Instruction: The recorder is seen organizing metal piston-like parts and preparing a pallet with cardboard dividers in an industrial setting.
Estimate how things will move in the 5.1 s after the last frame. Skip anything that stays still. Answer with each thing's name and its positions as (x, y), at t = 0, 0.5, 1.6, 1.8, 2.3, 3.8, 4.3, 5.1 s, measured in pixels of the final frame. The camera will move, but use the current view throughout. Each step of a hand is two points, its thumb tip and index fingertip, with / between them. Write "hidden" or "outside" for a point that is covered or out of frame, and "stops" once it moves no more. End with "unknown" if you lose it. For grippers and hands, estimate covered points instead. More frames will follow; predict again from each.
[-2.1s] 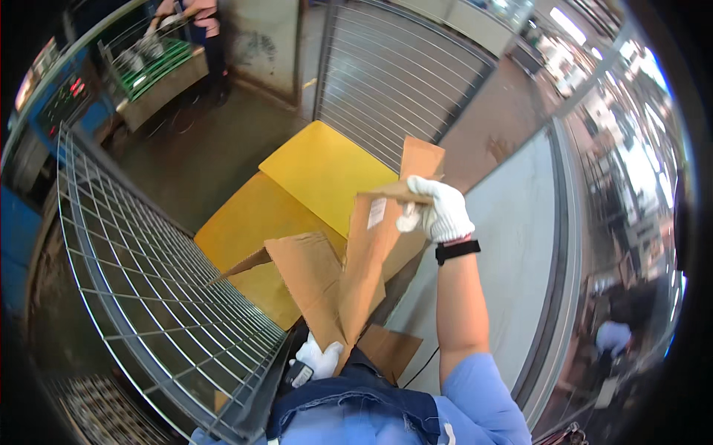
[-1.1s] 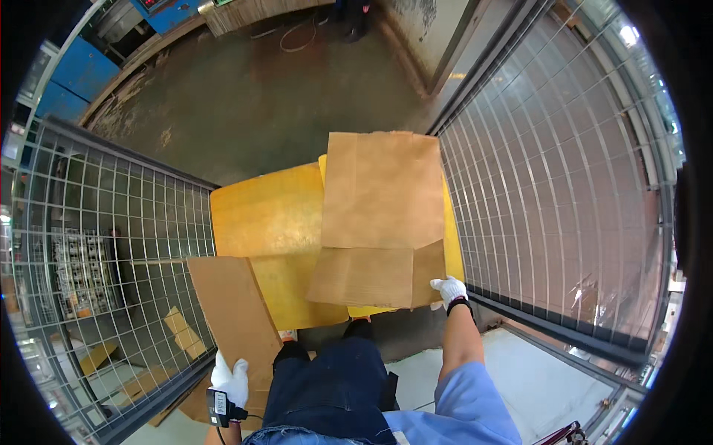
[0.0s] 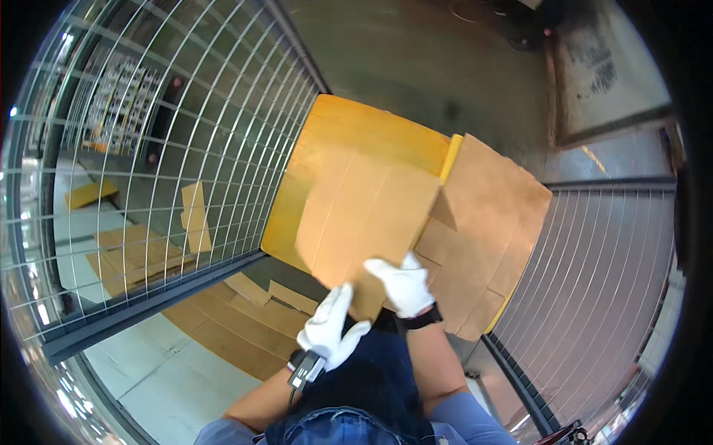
cardboard sheet with slotted flaps: (362, 217) (319, 192) (342, 162) (347, 168) (355, 140) stops
left hand: (365, 327)/(342, 287) (328, 353)/(309, 336) (341, 350)/(323, 336) (345, 349)/(328, 335) (333, 344)/(318, 339) (215, 348)/(216, 353) (167, 301)/(171, 308) (129, 269)/(128, 280)
right hand: (372, 264)/(374, 246) (346, 235)/(364, 231) (391, 198)/(404, 166) (382, 239)/(394, 203) (400, 218)/(398, 188) (215, 317)/(214, 283) (176, 273)/(181, 248) (163, 217)/(170, 195)

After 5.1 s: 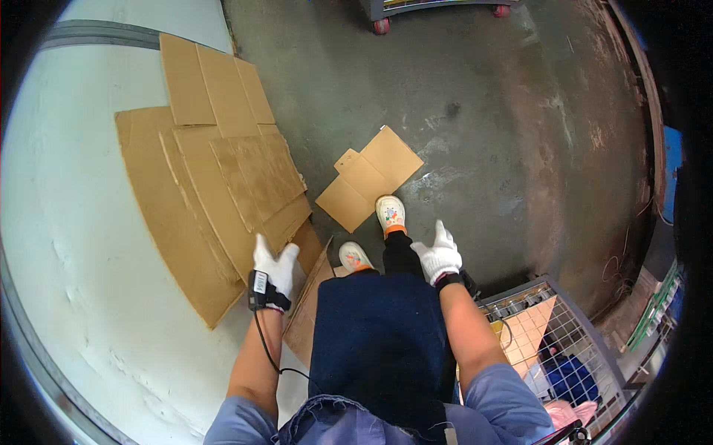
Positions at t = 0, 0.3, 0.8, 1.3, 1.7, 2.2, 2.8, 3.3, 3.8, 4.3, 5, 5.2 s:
small cardboard sheet with torn edge: (258, 178) (265, 172) (300, 184) (528, 221) (621, 257) (650, 274) (625, 329) (549, 379) (466, 369) (449, 354) (455, 364) (455, 364)
left hand: (291, 247)/(256, 235) (274, 209)/(244, 207) (272, 247)/(257, 234) (485, 279)/(475, 253) (631, 186)/(616, 175) (654, 250)/(652, 249) (633, 306)/(631, 303) (642, 278)/(641, 276) (621, 324)/(619, 317) (606, 340)/(606, 333) (597, 352)/(596, 347) (604, 340)/(601, 336)
right hand: (416, 245)/(442, 222) (416, 232)/(435, 213) (395, 273)/(407, 259) (512, 279)/(505, 255) (596, 308)/(597, 286) (609, 308)/(604, 303) (627, 321)/(624, 320) (557, 373)/(554, 370) (477, 351)/(468, 346) (462, 328)/(451, 319) (488, 332)/(470, 334) (519, 332)/(506, 329)

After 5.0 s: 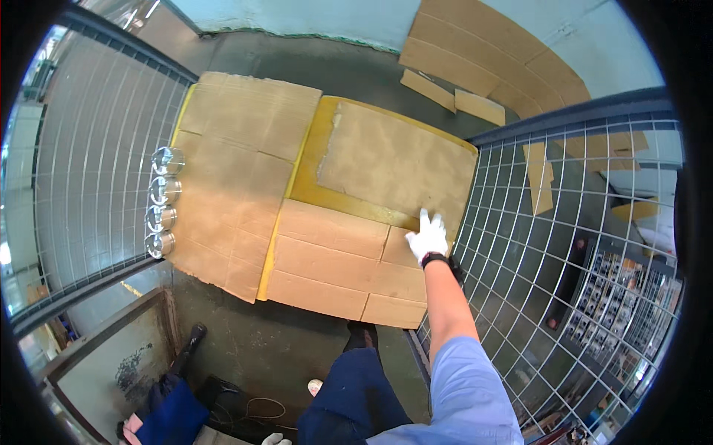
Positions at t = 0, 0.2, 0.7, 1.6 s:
left hand: (284, 442)/(275, 434) (299, 444)/(291, 437) outside outside
right hand: (411, 235)/(426, 211) (386, 285)/(399, 264) (357, 361)/(364, 358) outside

